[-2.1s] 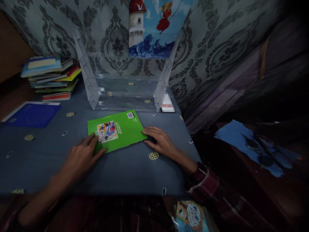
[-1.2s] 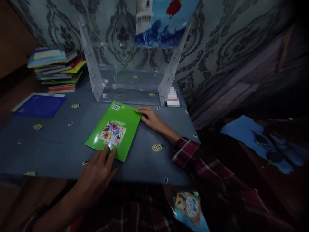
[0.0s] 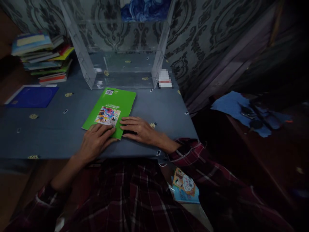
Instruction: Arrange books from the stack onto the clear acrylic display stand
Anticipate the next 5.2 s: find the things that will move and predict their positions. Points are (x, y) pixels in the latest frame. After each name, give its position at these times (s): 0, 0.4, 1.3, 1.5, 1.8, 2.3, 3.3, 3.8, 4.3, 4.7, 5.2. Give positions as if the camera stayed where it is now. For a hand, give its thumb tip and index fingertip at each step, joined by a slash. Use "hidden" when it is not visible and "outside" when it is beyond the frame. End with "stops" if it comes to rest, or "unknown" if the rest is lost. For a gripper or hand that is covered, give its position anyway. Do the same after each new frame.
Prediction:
green illustrated book: (111, 112) (111, 112) (112, 113) (112, 113) (112, 115) (113, 115) (112, 116) (114, 119) stops
left hand: (116, 137)/(116, 130) (116, 137)/(116, 130) (100, 122)/(100, 115) (97, 120)/(97, 114) (95, 117)/(96, 115) (100, 115)/(100, 115) (102, 114)/(102, 111) (102, 102)/(107, 95) (102, 102)/(107, 95) (102, 101)/(107, 95) (108, 100)/(109, 95)
right hand: (123, 135)/(117, 130) (121, 137)/(118, 130) (125, 137)/(121, 127) (126, 141)/(121, 126) (128, 148)/(122, 127) (128, 146)/(122, 127) (119, 128)/(116, 119) (106, 107)/(104, 96) (106, 108)/(109, 96) (111, 108)/(112, 96) (128, 94)/(124, 91)

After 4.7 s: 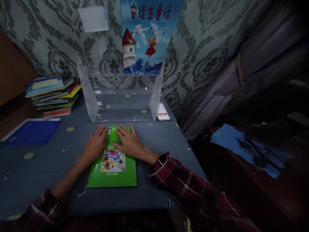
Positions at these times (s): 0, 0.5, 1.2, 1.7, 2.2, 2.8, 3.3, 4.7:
green illustrated book: (114, 155) (114, 155) (114, 154) (114, 154) (113, 154) (114, 154) (116, 148) (115, 146)
left hand: (103, 136)/(108, 129) (109, 135)/(110, 129) (129, 135)/(134, 131) (127, 141)/(135, 139) (125, 152)/(135, 151) (125, 189)/(136, 167) (127, 178)/(137, 159) (116, 179)/(129, 170)
right hand: (112, 144)/(114, 131) (129, 130)/(125, 126) (135, 122)/(128, 122) (132, 124)/(127, 123) (129, 134)/(123, 129) (127, 137)/(122, 130) (127, 137)/(123, 129) (135, 170)/(127, 159)

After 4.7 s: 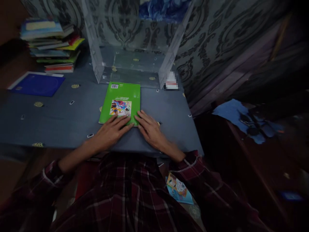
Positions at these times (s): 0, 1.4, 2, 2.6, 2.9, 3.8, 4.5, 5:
green illustrated book: (121, 104) (122, 103) (128, 95) (130, 84) (123, 71) (125, 105) (125, 106) (121, 109)
left hand: (121, 131)/(133, 125) (103, 120)/(104, 114) (107, 106)/(113, 100) (118, 83)/(120, 84) (104, 48)/(107, 68) (110, 76)/(115, 81) (110, 89)/(116, 96) (117, 87)/(119, 94)
right hand: (139, 125)/(132, 117) (131, 131)/(126, 118) (143, 122)/(136, 106) (145, 92)/(144, 84) (145, 81)/(142, 82) (143, 94)/(138, 97) (143, 95)/(139, 97) (146, 92)/(142, 96)

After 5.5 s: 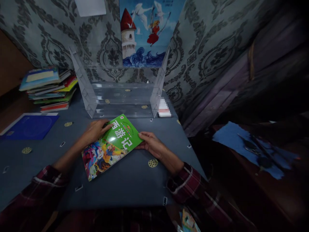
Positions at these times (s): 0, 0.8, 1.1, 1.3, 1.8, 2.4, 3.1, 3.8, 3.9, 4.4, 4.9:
left hand: (114, 125)/(111, 127) (130, 151)/(128, 136) (131, 151)/(128, 137) (131, 151)/(128, 137) (130, 149)/(128, 137) (131, 148)/(128, 137) (122, 126)/(127, 121) (122, 132)/(132, 126) (124, 132)/(132, 127) (129, 141)/(139, 138) (129, 142)/(140, 141)
right hand: (136, 133)/(137, 137) (136, 132)/(136, 136) (138, 133)/(138, 135) (139, 133)/(139, 135) (139, 135)/(138, 136) (139, 137)/(137, 136) stops

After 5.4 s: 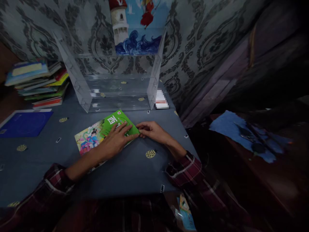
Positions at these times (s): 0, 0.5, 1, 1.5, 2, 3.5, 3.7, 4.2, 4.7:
left hand: (124, 139)/(138, 135) (117, 151)/(129, 145) (106, 162)/(118, 154) (86, 149)/(96, 144) (80, 135)/(86, 135) (96, 127)/(97, 125) (103, 122)/(101, 123) (106, 117)/(103, 124) (104, 116)/(104, 120)
right hand: (138, 131)/(134, 129) (137, 132)/(134, 129) (137, 133)/(134, 129) (137, 130)/(135, 127) (93, 153)/(91, 151) (105, 157)/(106, 142) (120, 142)/(120, 130) (121, 142)/(121, 129) (131, 128)/(137, 117)

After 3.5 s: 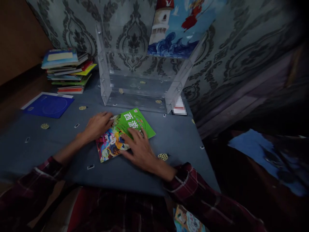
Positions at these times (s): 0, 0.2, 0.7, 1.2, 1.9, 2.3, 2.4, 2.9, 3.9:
green illustrated book: (123, 133) (122, 133) (121, 136) (122, 133) (132, 137) (138, 141) (138, 140) (140, 139) (140, 138)
left hand: (113, 119)/(113, 118) (119, 116)/(116, 117) (124, 112)/(118, 118) (122, 111)/(121, 115) (126, 114)/(129, 117) (130, 116)/(134, 121) (130, 117)/(134, 121) (132, 118)/(131, 119) (157, 138)/(147, 121)
right hand: (119, 150)/(120, 136) (133, 139)/(135, 128) (135, 139)/(136, 127) (148, 127)/(154, 118) (158, 118)/(152, 119) (158, 111)/(150, 114) (159, 111)/(150, 114) (161, 110)/(151, 112) (159, 119)/(147, 114)

